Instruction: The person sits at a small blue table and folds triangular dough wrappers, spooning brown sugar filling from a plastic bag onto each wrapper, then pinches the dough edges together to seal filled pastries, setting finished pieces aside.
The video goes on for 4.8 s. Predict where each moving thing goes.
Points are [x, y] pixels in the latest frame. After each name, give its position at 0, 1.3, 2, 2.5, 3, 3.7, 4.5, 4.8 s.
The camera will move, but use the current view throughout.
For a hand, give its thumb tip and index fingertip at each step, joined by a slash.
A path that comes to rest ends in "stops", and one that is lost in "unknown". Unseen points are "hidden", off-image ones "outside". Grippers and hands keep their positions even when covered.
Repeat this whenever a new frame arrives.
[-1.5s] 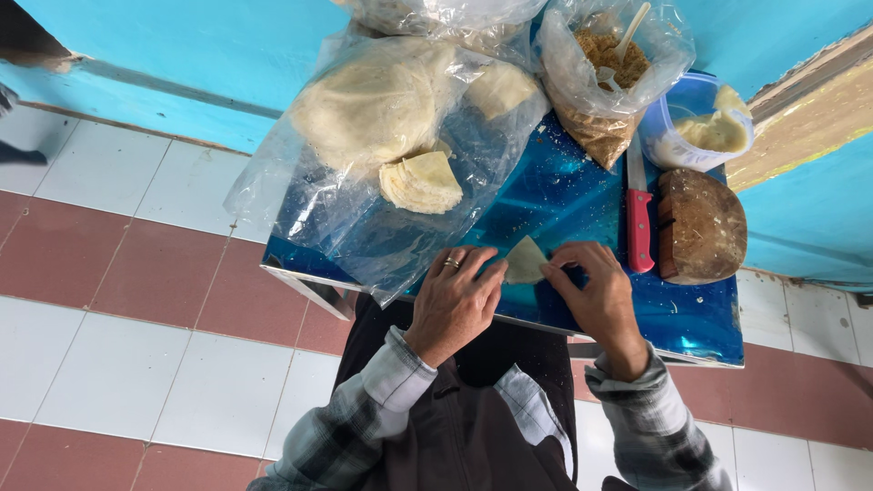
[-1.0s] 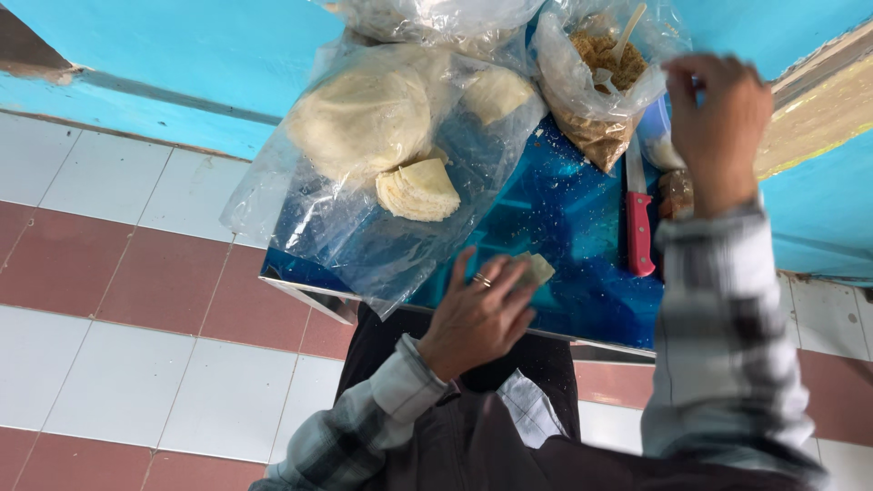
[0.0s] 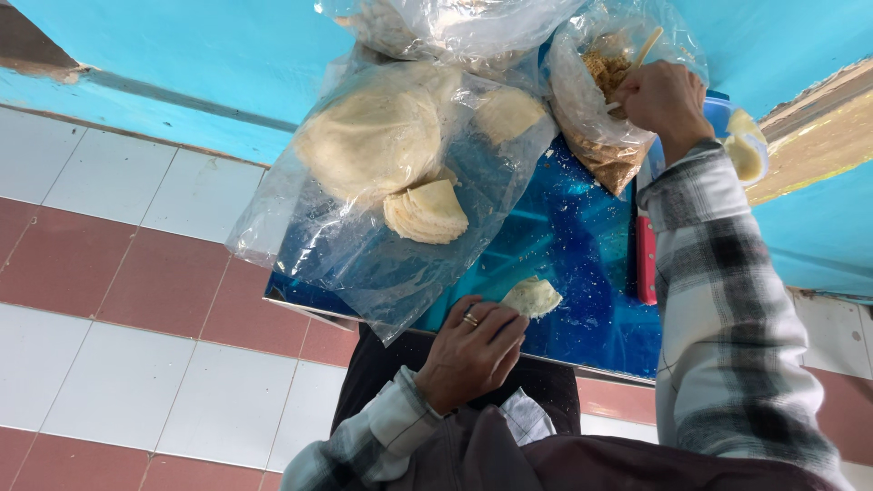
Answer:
triangular dough wrapper: [532, 297] [532, 297] [542, 306] [544, 321] [546, 322] [544, 319] stops
small white plastic spoon: [614, 105] [617, 225] [599, 309] [568, 315] [565, 320] [570, 322] [653, 109] [653, 109]
left hand: [521, 341]/[525, 321] [504, 324]/[503, 306] [548, 358]/[556, 337] [506, 341]/[521, 332] [532, 337]/[530, 310] [531, 326]/[530, 309] [507, 323]/[498, 316] [513, 322]/[508, 321]
right hand: [633, 91]/[617, 88] [657, 231]/[645, 222] [630, 312]/[622, 303] [591, 317]/[589, 310] [591, 327]/[585, 320] [599, 328]/[594, 321] [612, 246]/[617, 244] [563, 334]/[573, 325]

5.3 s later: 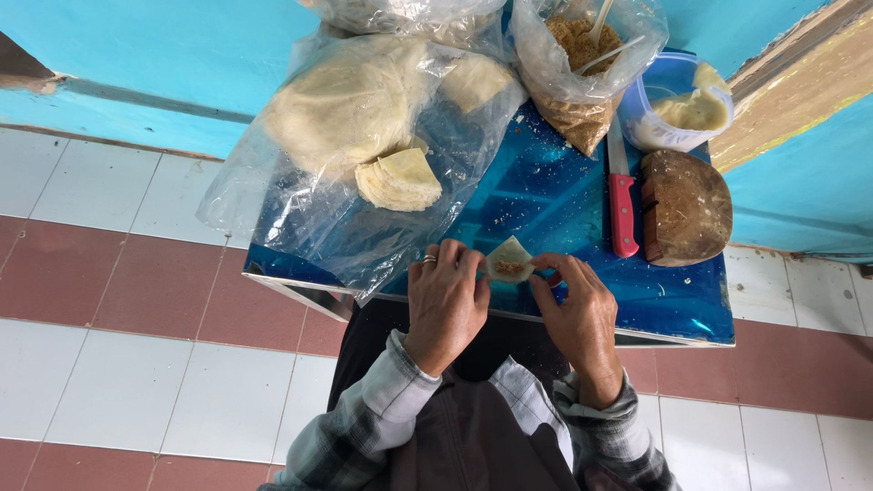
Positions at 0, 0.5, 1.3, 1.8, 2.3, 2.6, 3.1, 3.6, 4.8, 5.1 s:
left hand: [483, 279]/[478, 265] [498, 273]/[504, 245] [502, 263]/[510, 253] [509, 264]/[503, 258] [504, 264]/[504, 254] [503, 255]/[499, 253] [503, 256]/[500, 253] [508, 247]/[504, 244] outside [386, 174]/[393, 151]
right hand: [533, 278]/[538, 262] [528, 278]/[535, 255] [521, 269]/[522, 254] [522, 263]/[525, 254] [515, 259]/[520, 250] [519, 257]/[523, 250] [512, 252]/[519, 245] [523, 248]/[523, 240] [597, 260]/[605, 234] [447, 188]/[445, 166]

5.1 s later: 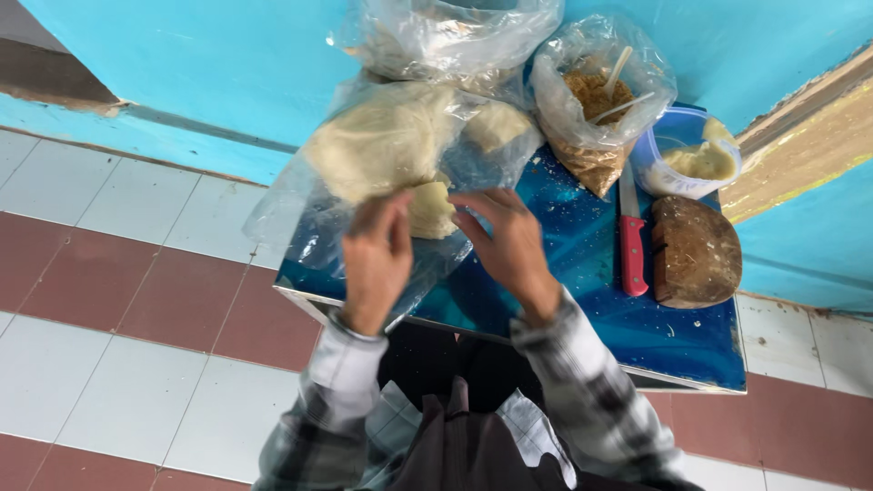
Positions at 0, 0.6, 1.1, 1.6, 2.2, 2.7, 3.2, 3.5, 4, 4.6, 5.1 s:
triangular dough wrapper: hidden [427, 195] [428, 192] [440, 195] [548, 206] [529, 289] stops
left hand: [402, 205]/[410, 186] [421, 242]/[427, 211] [414, 239]/[420, 208] [410, 241]/[416, 215] [405, 243]/[415, 213] [495, 324]/[508, 298] stops
right hand: [459, 222]/[458, 201] [439, 190]/[441, 185] [434, 204]/[433, 198] [456, 180]/[453, 181] [553, 205]/[551, 204] [554, 318]/[540, 296] [662, 193]/[680, 172] [671, 191]/[683, 172] [535, 304]/[527, 269] [523, 318]/[528, 274] [530, 327]/[537, 285]

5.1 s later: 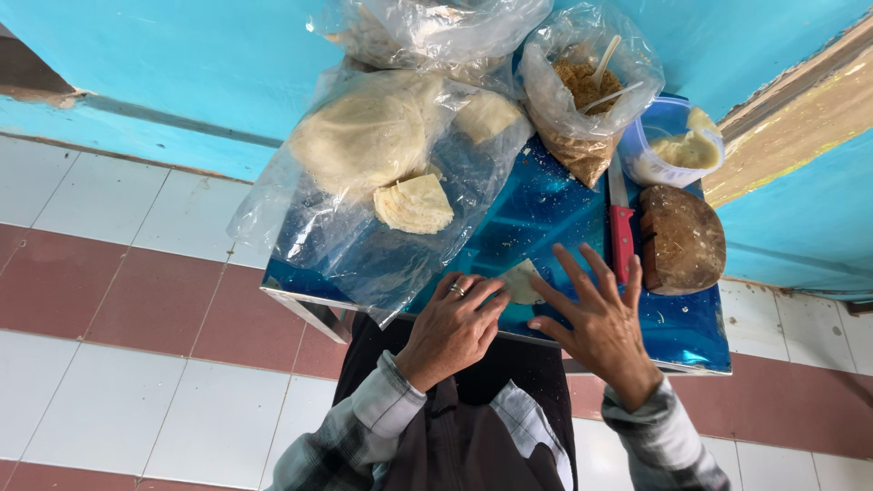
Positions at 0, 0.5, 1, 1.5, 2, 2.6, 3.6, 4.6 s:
small white plastic spoon: [611, 95] [611, 95] [598, 88] [606, 85] [620, 101] [597, 204] [559, 297] [612, 103]
left hand: [493, 318]/[504, 294] [492, 315]/[506, 290] [495, 312]/[505, 285] [494, 314]/[508, 287] [496, 319]/[512, 292] [495, 309]/[506, 290] [522, 295]/[527, 261] [503, 289]/[498, 278]
right hand: [530, 321]/[536, 279] [624, 138]/[623, 126] [620, 76]/[620, 84] [630, 79]/[632, 78] [640, 96]/[641, 96] [636, 211]/[630, 204] [584, 308]/[580, 296] [637, 87]/[645, 78]

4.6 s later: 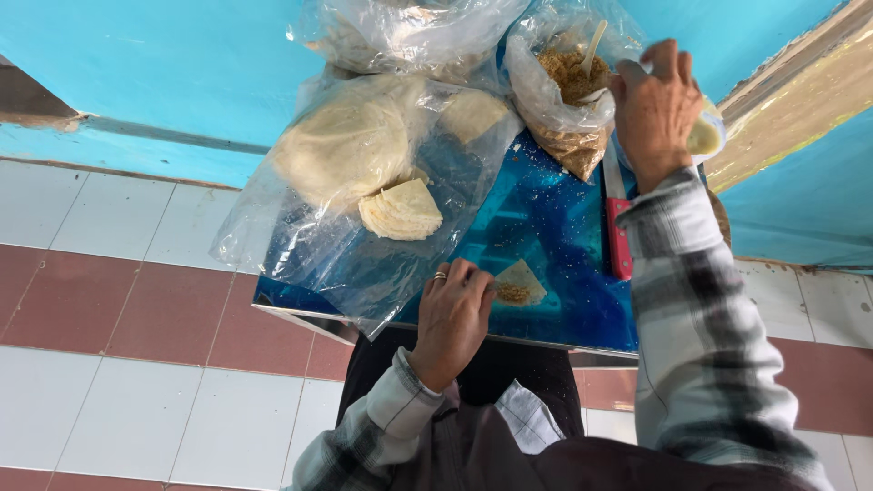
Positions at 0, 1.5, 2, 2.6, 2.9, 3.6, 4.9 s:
left hand: [493, 292]/[487, 282] [503, 294]/[500, 290] [502, 292]/[500, 289] [500, 306]/[509, 288] [499, 297]/[508, 288] [505, 281]/[503, 276] [510, 279]/[509, 279]
right hand: [619, 78]/[625, 68] [539, 298]/[550, 279] [542, 289]/[550, 284] [528, 307]/[533, 283] [517, 313]/[522, 288] [524, 292]/[521, 286] [523, 281]/[528, 272]

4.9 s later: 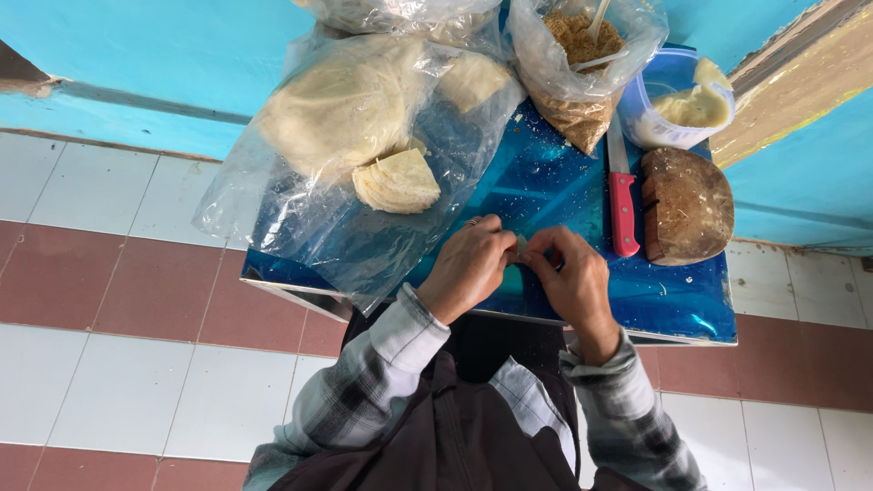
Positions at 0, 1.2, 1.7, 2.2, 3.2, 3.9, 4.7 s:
triangular dough wrapper: [517, 251] [514, 240] [518, 202] hidden hidden hidden hidden
triangular dough wrapper: hidden hidden hidden hidden [408, 166] [487, 206] [541, 243]
left hand: [510, 252]/[508, 252] [508, 236]/[510, 233] [488, 219]/[496, 210] [498, 227]/[501, 218] [413, 223]/[408, 180] [449, 227]/[441, 192] [519, 240]/[526, 236]
right hand: [523, 253]/[528, 245] [532, 254]/[524, 230] [525, 204]/[524, 184] unknown

